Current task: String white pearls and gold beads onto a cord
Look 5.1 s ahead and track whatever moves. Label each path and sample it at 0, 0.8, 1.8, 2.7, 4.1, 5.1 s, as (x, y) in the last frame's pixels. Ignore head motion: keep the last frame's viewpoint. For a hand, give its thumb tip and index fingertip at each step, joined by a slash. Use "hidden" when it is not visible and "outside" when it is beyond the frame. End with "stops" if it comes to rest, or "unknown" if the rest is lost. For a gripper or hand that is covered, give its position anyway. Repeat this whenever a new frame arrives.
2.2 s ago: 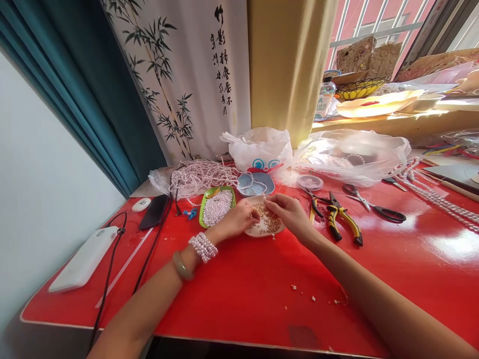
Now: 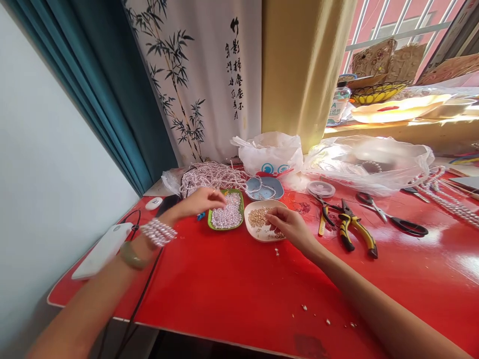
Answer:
left hand: (225, 207)/(227, 205) (180, 229)/(180, 230) (258, 208)/(256, 203) (256, 208)/(253, 203) (259, 209)/(259, 209) (257, 233)/(258, 234)

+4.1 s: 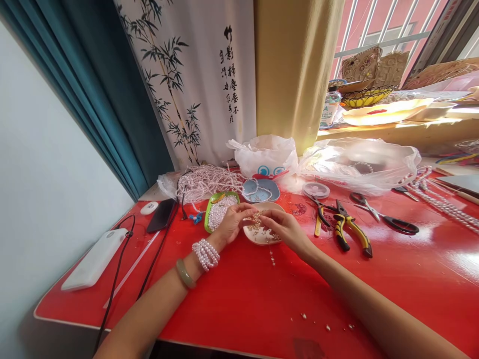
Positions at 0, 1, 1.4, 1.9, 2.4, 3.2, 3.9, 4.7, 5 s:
left hand: (256, 212)/(256, 211) (254, 235)/(256, 236) (255, 214)/(255, 213) (254, 215)/(254, 214) (255, 217)/(255, 214) (244, 208)/(244, 206) (229, 214)/(230, 214) (250, 218)/(249, 213) (252, 219)/(249, 214)
right hand: (261, 218)/(260, 224) (262, 219)/(265, 227) (261, 219)/(262, 226) (261, 225)/(264, 231) (262, 226)/(264, 232) (258, 222)/(262, 230) (258, 222)/(260, 229) (258, 226)/(261, 233) (257, 227)/(261, 235)

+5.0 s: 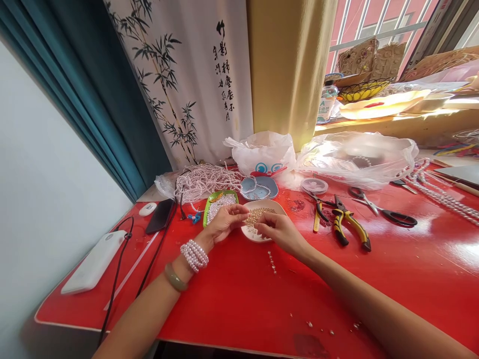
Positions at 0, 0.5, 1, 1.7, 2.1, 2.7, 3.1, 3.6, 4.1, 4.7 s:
left hand: (250, 217)/(247, 212) (249, 218)/(247, 213) (253, 221)/(250, 216) (253, 220)/(254, 215) (252, 217)/(251, 216) (258, 232)/(258, 227) (264, 232)/(262, 230) (255, 214)/(256, 212) stops
right hand: (255, 224)/(260, 232) (257, 224)/(261, 232) (258, 225)/(262, 233) (254, 224)/(257, 230) (256, 218)/(251, 220) (257, 217)/(254, 223) (259, 218)/(254, 224) (260, 219)/(260, 227) stops

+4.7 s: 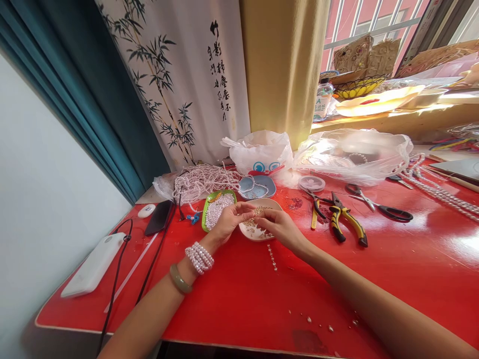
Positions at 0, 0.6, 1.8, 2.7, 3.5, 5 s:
left hand: (254, 216)/(254, 208) (250, 212)/(250, 210) (229, 216)/(231, 215) (247, 216)/(248, 211) (249, 218)/(250, 213) (250, 213)/(254, 210)
right hand: (257, 219)/(258, 227) (256, 219)/(253, 223) (254, 216)/(255, 222) (257, 222)/(258, 229) (258, 223)/(258, 230) (256, 215)/(247, 215)

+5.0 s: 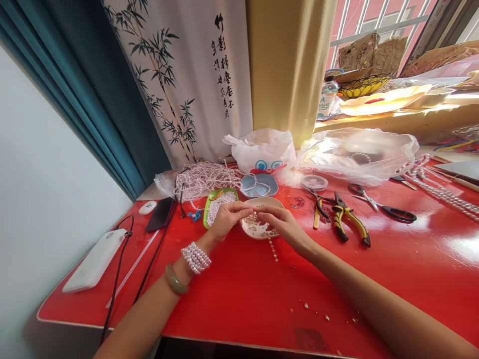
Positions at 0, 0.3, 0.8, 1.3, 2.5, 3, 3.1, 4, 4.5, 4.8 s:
cord strung with pearls and gold beads: (274, 251) (274, 253) (272, 258) (273, 255) (279, 267) (276, 280) (278, 282) (277, 280) stops
left hand: (253, 212)/(257, 208) (255, 214)/(259, 211) (255, 213)/(259, 211) (263, 227)/(263, 225) (259, 209)/(257, 205) (254, 207)/(254, 203) (254, 208)/(254, 203) (254, 208)/(254, 204) (255, 209)/(256, 204) (252, 202)/(255, 198)
right hand: (260, 214)/(250, 213) (257, 214)/(251, 216) (257, 218)/(255, 223) (259, 214)/(256, 221) (267, 203)/(265, 207) (261, 215)/(263, 223) (262, 216)/(264, 225) (266, 218)/(266, 226) (263, 216)/(265, 225) (260, 214)/(260, 220)

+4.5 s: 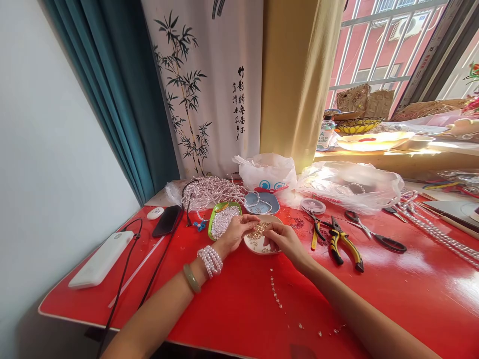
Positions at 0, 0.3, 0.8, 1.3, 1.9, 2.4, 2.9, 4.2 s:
left hand: (259, 224)/(259, 220) (256, 218)/(259, 214) (239, 227)/(240, 224) (240, 225)/(240, 225) (253, 222)/(253, 217) stops

